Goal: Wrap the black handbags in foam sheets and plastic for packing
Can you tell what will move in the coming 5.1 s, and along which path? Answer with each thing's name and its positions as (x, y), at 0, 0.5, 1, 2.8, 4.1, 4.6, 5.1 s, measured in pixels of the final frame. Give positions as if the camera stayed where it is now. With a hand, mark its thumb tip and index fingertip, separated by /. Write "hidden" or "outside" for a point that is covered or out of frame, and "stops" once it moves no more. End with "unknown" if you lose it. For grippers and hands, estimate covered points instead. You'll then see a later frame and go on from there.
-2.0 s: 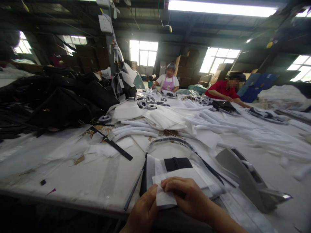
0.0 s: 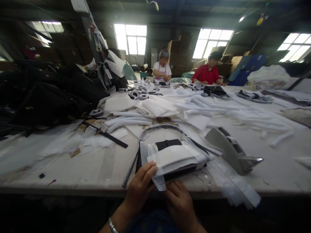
thin translucent wrapping strip: (157, 172) (156, 166) (157, 166) (158, 172) (159, 169) (159, 177) (157, 180)
left hand: (153, 177)/(156, 168) (157, 180)/(157, 166) (154, 175)/(158, 163) (155, 176)/(160, 167) (153, 181)/(162, 171) (153, 182)/(161, 173) (153, 181)/(160, 174)

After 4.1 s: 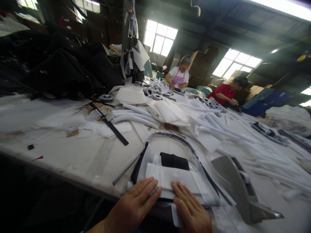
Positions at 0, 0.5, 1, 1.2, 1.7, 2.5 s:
thin translucent wrapping strip: (158, 184) (156, 195) (155, 199) (155, 206) (155, 178) (155, 175)
left hand: (150, 199)/(162, 190) (149, 200)/(160, 191) (151, 200)/(159, 192) (151, 201)/(159, 192) (148, 198)/(155, 191) (152, 195)/(157, 187)
right hand: (180, 207)/(173, 201) (170, 230)/outside unknown

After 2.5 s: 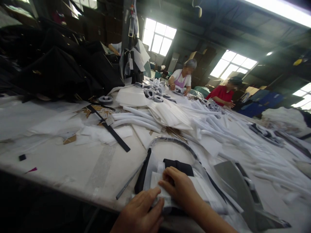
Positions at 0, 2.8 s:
right hand: (162, 182)/(165, 183) (241, 232)/outside

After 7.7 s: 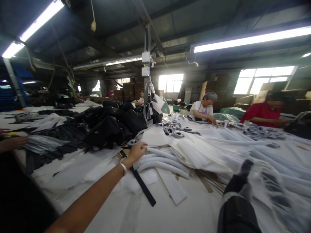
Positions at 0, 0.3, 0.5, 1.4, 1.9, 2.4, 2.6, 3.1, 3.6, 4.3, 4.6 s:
coiled strap wrapped in plastic: (133, 143) (133, 143) (136, 137) outside outside outside outside outside outside (274, 232) (270, 228)
brown cardboard strip: (205, 181) (205, 181) (205, 181) (205, 181) (205, 181) (205, 181) (205, 181) (205, 181) (205, 181) (205, 181) (214, 187)
left hand: (151, 147)/(150, 145) (140, 143)/(138, 141) (141, 140)/(139, 138) (210, 211)/(219, 213) outside/(273, 221) outside outside/(289, 204) outside/(293, 207) outside (261, 213)/(239, 201) unknown

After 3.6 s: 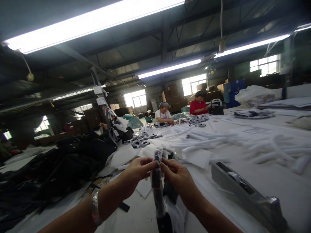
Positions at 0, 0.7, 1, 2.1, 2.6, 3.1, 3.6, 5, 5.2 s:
black handbag with wrapped handle: (168, 204) (154, 203) (151, 201) (141, 192) (139, 202) (138, 204) (137, 209) (135, 214) (138, 216)
white foam sheet: hidden (161, 208) (158, 204) (147, 193) (147, 203) (145, 206) (145, 211) (143, 219) (147, 218)
coiled strap wrapped in plastic: (161, 159) (147, 168) (145, 168) (137, 165) (139, 166) (137, 167) (140, 168) (141, 168) (145, 166)
brown cardboard strip: (178, 172) (178, 172) (182, 172) (184, 175) (192, 179) (189, 174) (168, 171) (162, 166) (153, 158)
left hand: (160, 162)/(162, 166) (143, 164)/(146, 165) unknown
right hand: (161, 163)/(157, 158) (178, 194)/(174, 191) (178, 171)/(179, 168) (179, 175)/(181, 172) (190, 181)/(192, 180) (186, 178)/(188, 179) (157, 177)/(158, 180) (148, 166)/(142, 167) (144, 168)/(146, 166)

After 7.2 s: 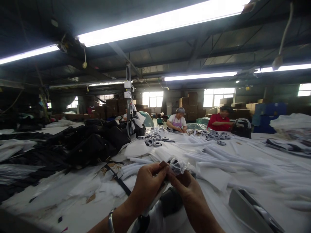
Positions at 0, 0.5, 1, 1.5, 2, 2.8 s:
black handbag with wrapped handle: (164, 207) (167, 208) (172, 211) (174, 209) (167, 207) (170, 199)
white foam sheet: hidden hidden hidden hidden (176, 215) (177, 208)
coiled strap wrapped in plastic: (176, 167) (177, 168) (177, 167) (174, 166) (175, 168) (169, 164)
brown cardboard strip: (165, 166) (168, 169) (170, 171) (167, 167) hidden hidden
left hand: (169, 168)/(172, 171) (170, 170)/(171, 173) (166, 178)/(172, 166) (167, 182)/(169, 165) (176, 174)/(175, 170) (168, 169)/(163, 164)
right hand: (171, 174)/(170, 165) (171, 171)/(170, 167) (170, 171)/(169, 167) (171, 174)/(168, 171) (176, 176)/(172, 171) outside

